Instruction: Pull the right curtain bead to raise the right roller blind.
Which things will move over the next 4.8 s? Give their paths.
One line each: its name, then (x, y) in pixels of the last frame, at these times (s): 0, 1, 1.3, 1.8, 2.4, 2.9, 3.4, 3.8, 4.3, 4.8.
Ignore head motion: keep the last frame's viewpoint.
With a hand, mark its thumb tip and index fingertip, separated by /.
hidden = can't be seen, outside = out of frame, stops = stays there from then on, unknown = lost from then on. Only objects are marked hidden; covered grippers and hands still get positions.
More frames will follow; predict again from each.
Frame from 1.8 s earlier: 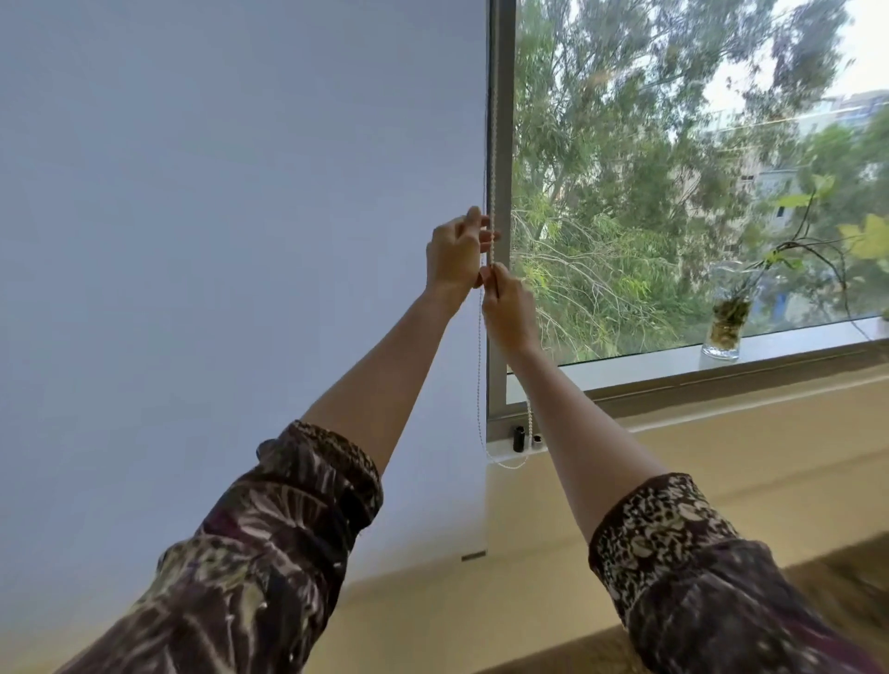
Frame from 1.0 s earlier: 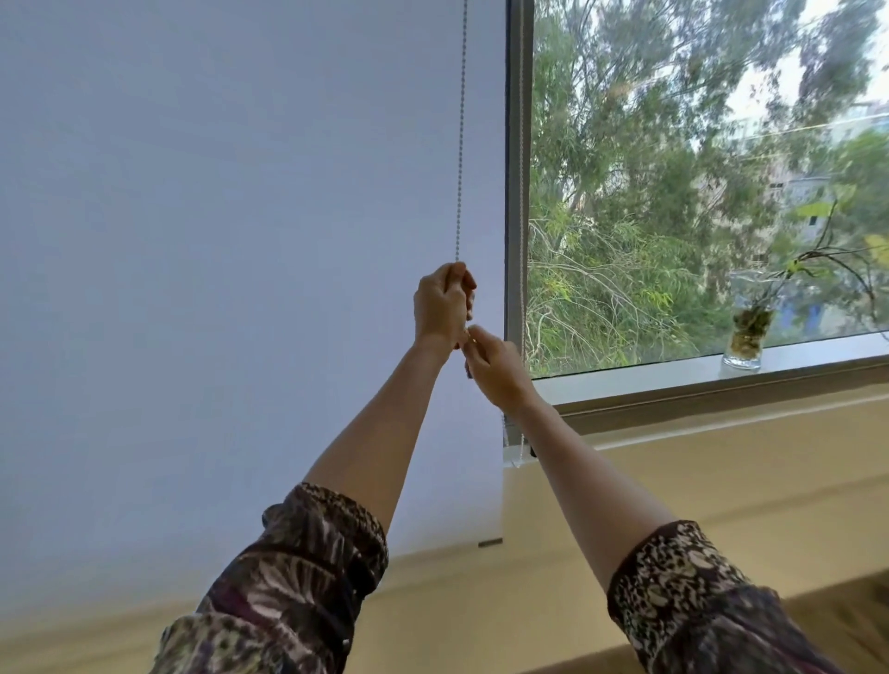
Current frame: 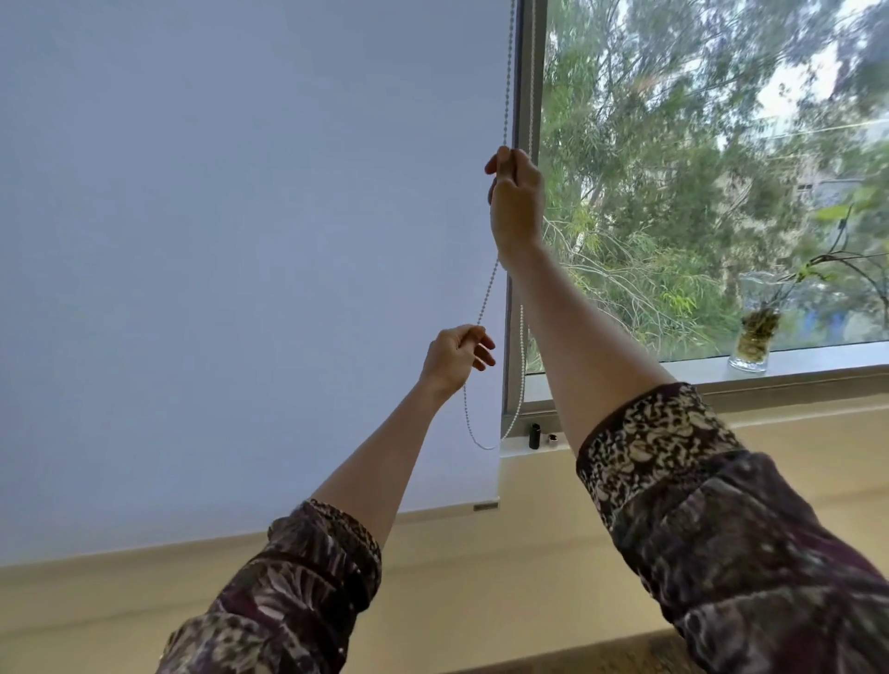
white roller blind: (250, 271) (246, 243) (231, 227) (136, 201) outside outside (24, 9) outside outside outside
white bead chain loop: (496, 264) (503, 254) (511, 231) (479, 245) (537, 217) (603, 173) (631, 170) (559, 186) (603, 222) (620, 166)
left hand: (476, 331)/(489, 349) (506, 190)/(525, 197) (503, 248)/(528, 259) (451, 345)/(492, 345) (519, 413)/(573, 441) (570, 239)/(585, 256) (597, 272)/(664, 271) (520, 431)/(562, 436) (584, 480)/(627, 513) (527, 304)/(545, 326)
right hand: (507, 172)/(488, 178) (502, 321)/(489, 338) (512, 371)/(501, 392) (502, 416)/(481, 405) (572, 128)/(520, 151) (644, 282)/(605, 305) (615, 399)/(589, 428) (604, 432)/(573, 426) (633, 89)/(578, 119) (649, 159)/(596, 200)

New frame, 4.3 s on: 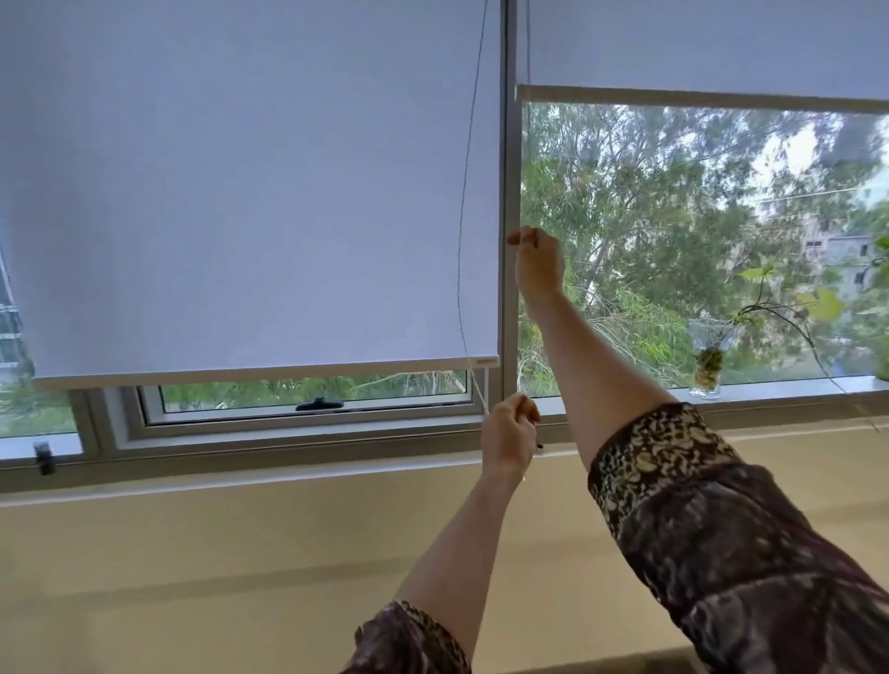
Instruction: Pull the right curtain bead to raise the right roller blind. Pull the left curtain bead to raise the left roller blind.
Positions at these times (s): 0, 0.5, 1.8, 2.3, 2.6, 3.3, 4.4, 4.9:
white roller blind: (253, 188) (272, 181) (286, 152) (253, 136) (256, 119) (289, 118) (251, 102) (282, 85)
white bead chain loop: (520, 285) (522, 263) (490, 272) (506, 267) (515, 273) (520, 276) (516, 288) (529, 291)
left hand: (521, 413)/(538, 423) (487, 321)/(500, 334) (514, 327)/(530, 341) (526, 396)/(541, 403) (496, 323)/(514, 336) (515, 270)/(535, 270) (535, 420)/(556, 433) (518, 314)/(533, 330)
right hand: (527, 233)/(508, 242) (533, 260)/(514, 276) (547, 260)/(526, 279) (524, 259)/(509, 277) (517, 317)/(501, 329) (519, 371)/(516, 392) (540, 241)/(519, 254) (536, 328)/(520, 341)

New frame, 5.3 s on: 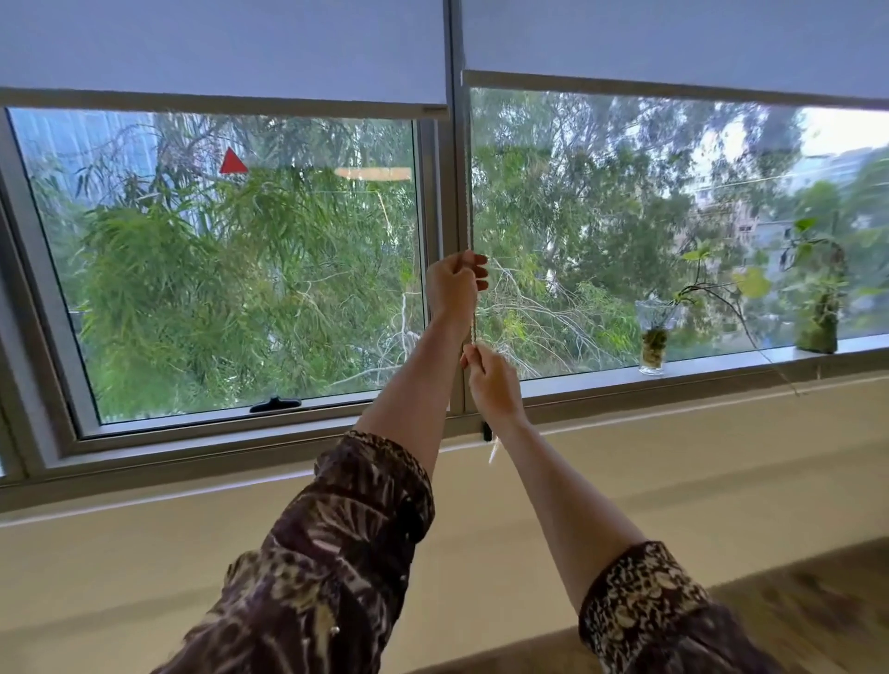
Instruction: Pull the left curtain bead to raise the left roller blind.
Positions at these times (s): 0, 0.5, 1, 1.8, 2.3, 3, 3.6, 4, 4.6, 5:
white roller blind: (222, 54) (176, 18) (189, 19) outside outside hidden hidden outside outside outside
white bead chain loop: (471, 257) (454, 248) (451, 274) (469, 205) (468, 238) (432, 233) (433, 228) (425, 184) (423, 123) (420, 139)
left hand: (465, 264)/(478, 265) (455, 336)/(471, 336) (478, 389)/(495, 394) (466, 238)/(484, 233) (463, 349)/(485, 335) (445, 390)/(455, 390) (443, 256)/(451, 251) (428, 272)/(442, 249) (432, 299)/(454, 285) (421, 202)/(431, 209)
right hand: (469, 351)/(461, 373) (483, 293)/(467, 305) (480, 263)/(463, 272) (472, 331)/(461, 343) (492, 333)/(479, 358) (437, 257)/(419, 269) (432, 383)/(426, 408) (463, 273)/(444, 295) (434, 196)/(417, 190) (437, 287)/(418, 304)

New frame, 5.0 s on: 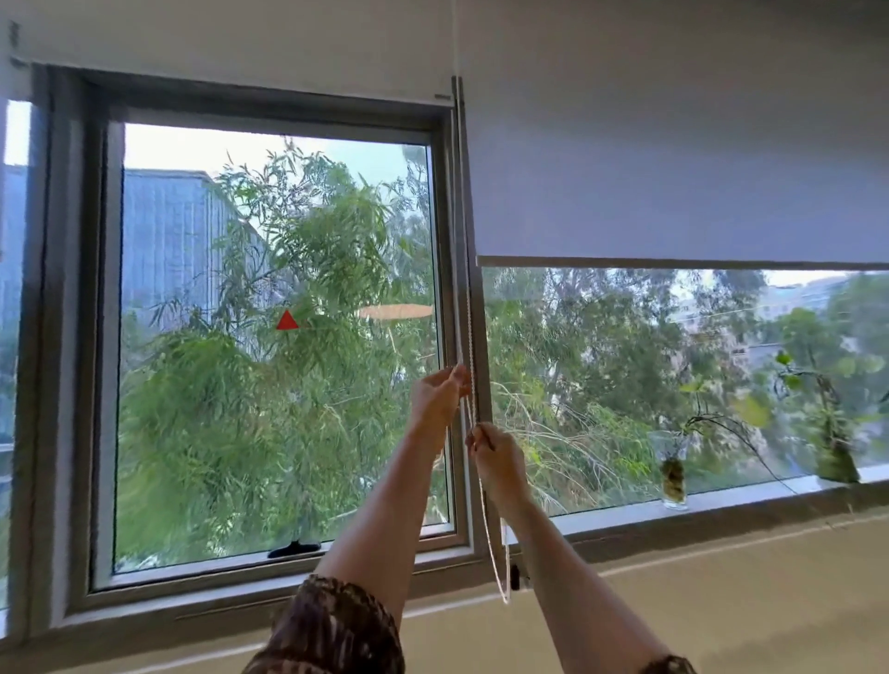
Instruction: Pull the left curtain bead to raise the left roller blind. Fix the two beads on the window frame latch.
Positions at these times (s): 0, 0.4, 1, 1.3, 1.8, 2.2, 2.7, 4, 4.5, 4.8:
white roller blind: (236, 44) (282, 69) (296, 58) (277, 52) (265, 13) (289, 29) (334, 63) hidden hidden hidden
white bead chain loop: (464, 327) (476, 347) (491, 348) (478, 334) (471, 309) (489, 324) (491, 338) (469, 430) (479, 447) (474, 448)
left hand: (465, 371)/(471, 374) (477, 396)/(486, 383) (506, 463)/(525, 443) (504, 432)/(506, 428) (481, 329)/(491, 333) (489, 378)/(502, 367) (494, 412)/(504, 405) (471, 546)/(472, 543) (478, 541)/(479, 539) (482, 540)/(483, 538)
right hand: (478, 436)/(465, 451) (481, 464)/(467, 479) (503, 322)/(492, 320) (497, 313)/(486, 313) (485, 373)/(470, 377) (495, 391)/(482, 386) (497, 432)/(485, 431) (471, 560)/(461, 565) (480, 556)/(468, 552) (486, 555)/(474, 549)

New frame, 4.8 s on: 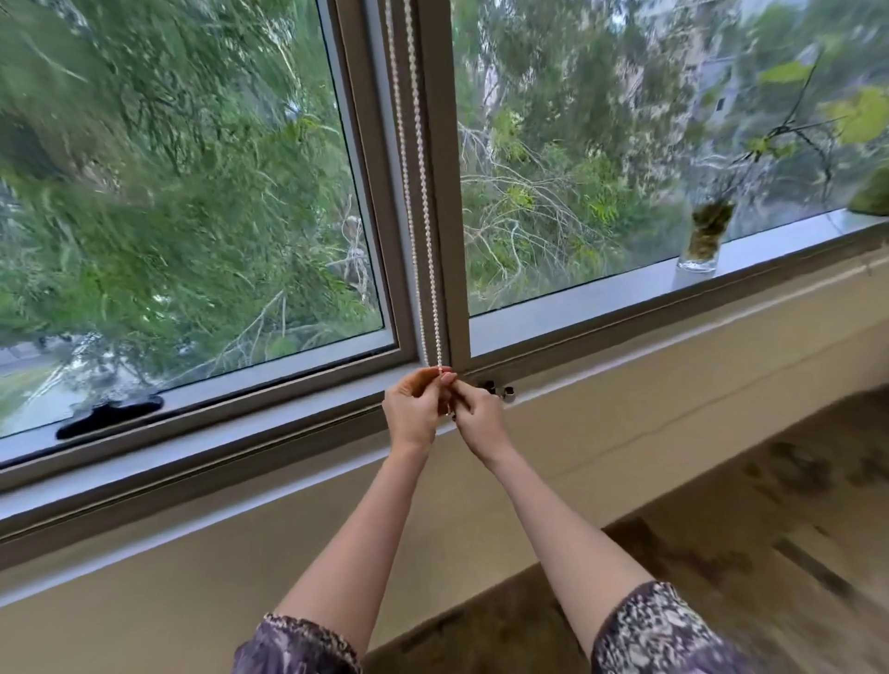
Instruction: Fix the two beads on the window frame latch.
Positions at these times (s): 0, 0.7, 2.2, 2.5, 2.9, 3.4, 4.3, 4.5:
white bead chain loop: (422, 208) (428, 249) (431, 267) (436, 265) (444, 265) (489, 261) (518, 258) (512, 261)
small black and silver latch piece: (508, 392) (511, 391) (449, 391) (445, 399) (450, 404) (491, 395) (511, 374) (507, 374)
left hand: (448, 382)/(449, 378) (449, 388)/(448, 383) (446, 404)/(445, 403) (443, 409)/(436, 401) (450, 413)/(443, 405) (478, 417)/(469, 403) (494, 394)/(481, 389) (499, 393)/(484, 392)
right hand: (455, 401)/(434, 393) (511, 384)/(509, 378) (450, 397)/(442, 380) (447, 403)/(436, 390) (454, 405)/(443, 394) (487, 402)/(484, 389) (505, 380)/(504, 367) (503, 379)/(500, 366)

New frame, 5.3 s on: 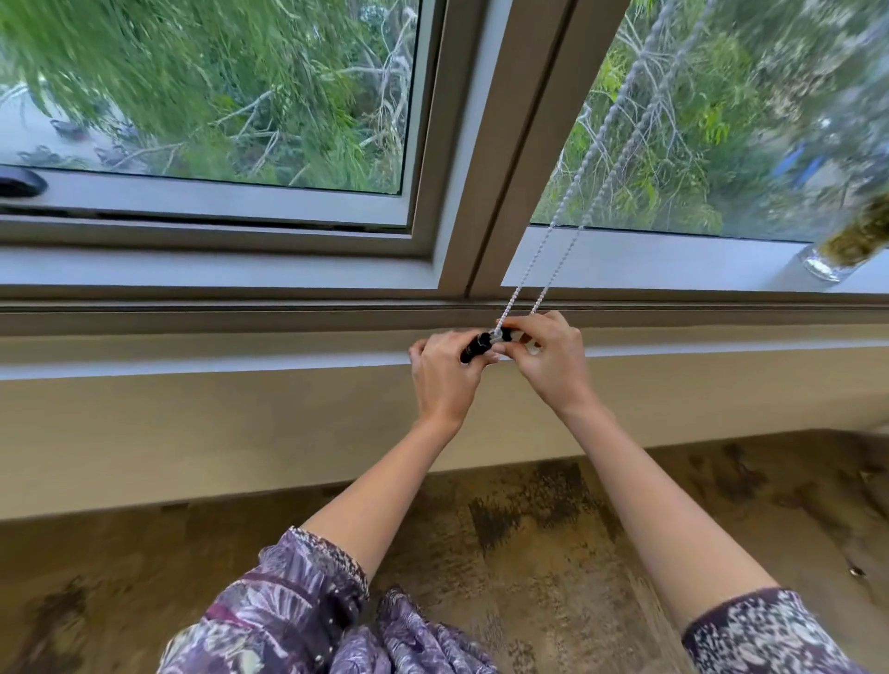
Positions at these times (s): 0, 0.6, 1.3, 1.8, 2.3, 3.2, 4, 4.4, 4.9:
white bead chain loop: (590, 174) (575, 171) (548, 177) (541, 188) (547, 186) (541, 163) stops
small black and silver latch piece: (501, 335) (477, 352) (457, 354) (456, 352) (456, 360) (448, 351) stops
left hand: (499, 351)/(487, 335) (478, 366)/(466, 356) (450, 365)/(445, 363) (457, 365)/(446, 359) (462, 374)/(462, 358) (445, 366)/(449, 349) (447, 361)/(453, 344) (447, 358)/(448, 351) (457, 370)/(458, 353)
right hand: (494, 346)/(501, 326) (468, 365)/(475, 340) (452, 367)/(457, 344) (452, 364)/(457, 346) (458, 369)/(457, 352) (449, 361)/(444, 339) (453, 355)/(456, 352) (448, 351)/(459, 348) (453, 359)/(460, 353)

